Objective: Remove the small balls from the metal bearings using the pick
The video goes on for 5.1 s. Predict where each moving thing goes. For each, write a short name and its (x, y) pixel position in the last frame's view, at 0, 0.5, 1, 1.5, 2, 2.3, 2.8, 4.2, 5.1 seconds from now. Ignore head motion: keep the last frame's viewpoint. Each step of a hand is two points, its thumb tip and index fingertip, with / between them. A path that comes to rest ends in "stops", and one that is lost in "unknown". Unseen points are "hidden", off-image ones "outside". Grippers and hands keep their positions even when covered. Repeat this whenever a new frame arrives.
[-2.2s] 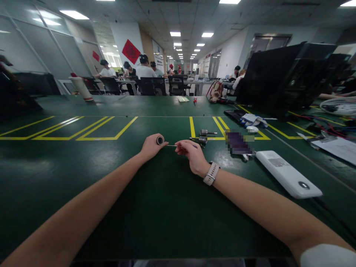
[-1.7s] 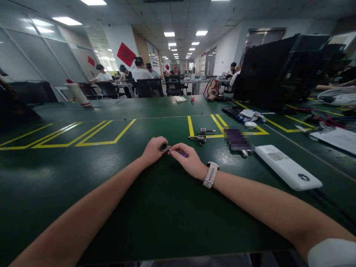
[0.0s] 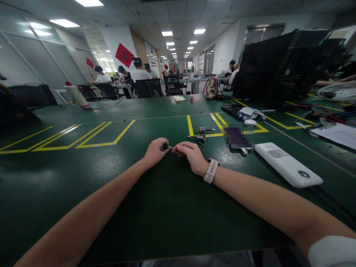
purple-handled pick: (179, 149) (179, 148) (179, 149) (179, 149) (177, 148) (177, 147) (177, 147) (181, 159) (183, 158)
metal bearing with shaft: (164, 147) (163, 146) (164, 148) (166, 149) (163, 147) (163, 147) (163, 147) (166, 161) (164, 158)
left hand: (170, 147)/(167, 149) (172, 146)/(166, 148) (172, 148)/(167, 149) (170, 149)/(168, 150) (170, 147)/(167, 149) (170, 147)/(166, 149) (171, 148)/(168, 149) (168, 161)/(169, 164) (167, 158)/(166, 159)
right hand: (177, 147)/(174, 150) (180, 144)/(177, 148) (180, 145)/(177, 148) (176, 147)/(174, 148) (178, 144)/(175, 146) (178, 145)/(175, 146) (180, 143)/(175, 146) (186, 153)/(181, 158) (178, 158)/(172, 159)

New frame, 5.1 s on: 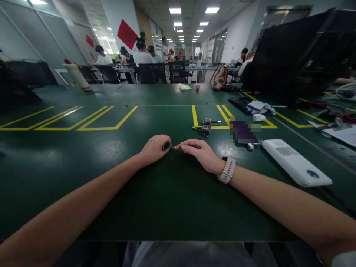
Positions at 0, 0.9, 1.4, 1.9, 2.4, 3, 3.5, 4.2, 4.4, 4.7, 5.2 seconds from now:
right hand: (182, 147)/(175, 148) (184, 143)/(178, 141) (183, 144)/(178, 144) (183, 144)/(178, 143) (184, 144)/(179, 145) (186, 142)/(183, 143) (189, 143)/(185, 147) (181, 149)/(175, 148) (179, 153)/(172, 151) (183, 146)/(177, 145) (181, 149)/(175, 149)

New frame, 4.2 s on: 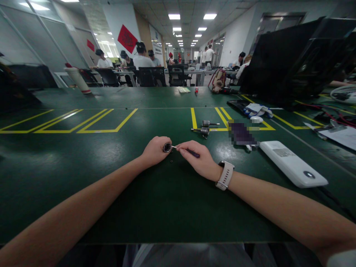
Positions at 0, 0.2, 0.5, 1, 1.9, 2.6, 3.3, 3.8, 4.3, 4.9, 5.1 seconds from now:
purple-handled pick: (188, 151) (186, 154) (186, 147) (187, 151) (184, 148) (183, 147) (241, 116) (224, 121) (202, 126) (188, 146) (190, 147)
metal bearing with shaft: (166, 148) (166, 148) (165, 147) (167, 149) (166, 149) (165, 146) (164, 143) (165, 144) (164, 141) (150, 132) (155, 135)
left hand: (171, 148)/(169, 149) (171, 148)/(168, 149) (170, 147)/(168, 148) (171, 148)/(169, 150) (169, 148)/(169, 150) (168, 146)/(167, 148) (168, 144)/(166, 145) (169, 145)/(168, 146) (173, 142)/(165, 141) (159, 139)/(155, 129) (160, 140)/(160, 130)
right hand: (181, 151)/(175, 151) (179, 155)/(171, 153) (182, 148)/(176, 147) (180, 152)/(175, 151) (183, 147)/(178, 148) (185, 144)/(182, 145) (234, 117)/(232, 117) unknown

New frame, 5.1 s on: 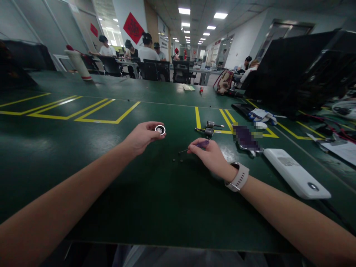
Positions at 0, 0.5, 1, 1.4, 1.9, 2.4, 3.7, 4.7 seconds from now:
purple-handled pick: (196, 147) (199, 154) (191, 160) (190, 163) (199, 152) (202, 146) (201, 149) (196, 152)
metal bearing with shaft: (159, 131) (167, 138) (173, 141) (171, 142) (169, 142) (167, 140) (169, 140) (171, 141)
left hand: (164, 136)/(164, 126) (167, 140)/(171, 131) (173, 143)/(177, 134) (176, 142)/(176, 137) (174, 142)/(174, 136) (170, 141)/(172, 134) (169, 142)/(174, 134) (173, 142)/(176, 134)
right hand: (189, 146)/(188, 150) (190, 154)/(186, 153) (185, 161)/(179, 157) (183, 163)/(177, 160) (191, 152)/(187, 153) (198, 141)/(197, 146) (195, 143)/(195, 151) (190, 149)/(188, 158)

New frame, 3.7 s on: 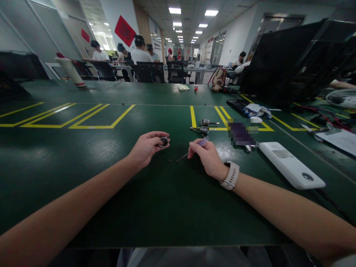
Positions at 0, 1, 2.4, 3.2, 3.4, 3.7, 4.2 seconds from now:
purple-handled pick: (195, 148) (190, 152) (186, 163) (192, 152) (189, 151) (189, 151) (189, 157)
left hand: (163, 144)/(168, 135) (167, 144)/(170, 136) (172, 146)/(173, 138) (170, 144)/(168, 136) (167, 144)/(166, 135) (167, 143)/(166, 134) (170, 142)/(169, 135)
right hand: (189, 143)/(189, 151) (183, 149)/(183, 158) (177, 163)/(174, 161) (183, 152)/(180, 155) (185, 146)/(183, 153) (182, 149)/(181, 156) (180, 156)/(179, 160)

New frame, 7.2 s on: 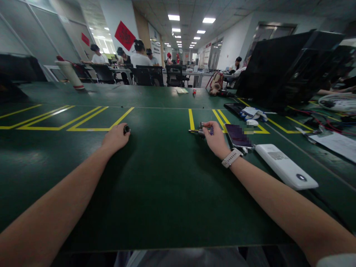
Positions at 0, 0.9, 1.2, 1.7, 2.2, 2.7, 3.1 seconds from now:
purple-handled pick: (208, 128) (191, 148) (188, 163) (200, 153) (213, 156) stops
metal bearing with shaft: (200, 132) (185, 153) (182, 169) (173, 159) (165, 142) (171, 148) (174, 154)
left hand: (129, 132)/(127, 126) (180, 171)/(179, 157) (178, 178)/(175, 169) (173, 166)/(175, 159) (172, 151)/(172, 139) (171, 153)/(176, 142) (179, 159)/(180, 147)
right hand: (203, 128)/(204, 126) (184, 159)/(183, 151) (181, 175)/(178, 165) (204, 141)/(195, 152) (203, 143)/(206, 162) (202, 145)/(204, 163) (206, 148)/(202, 161)

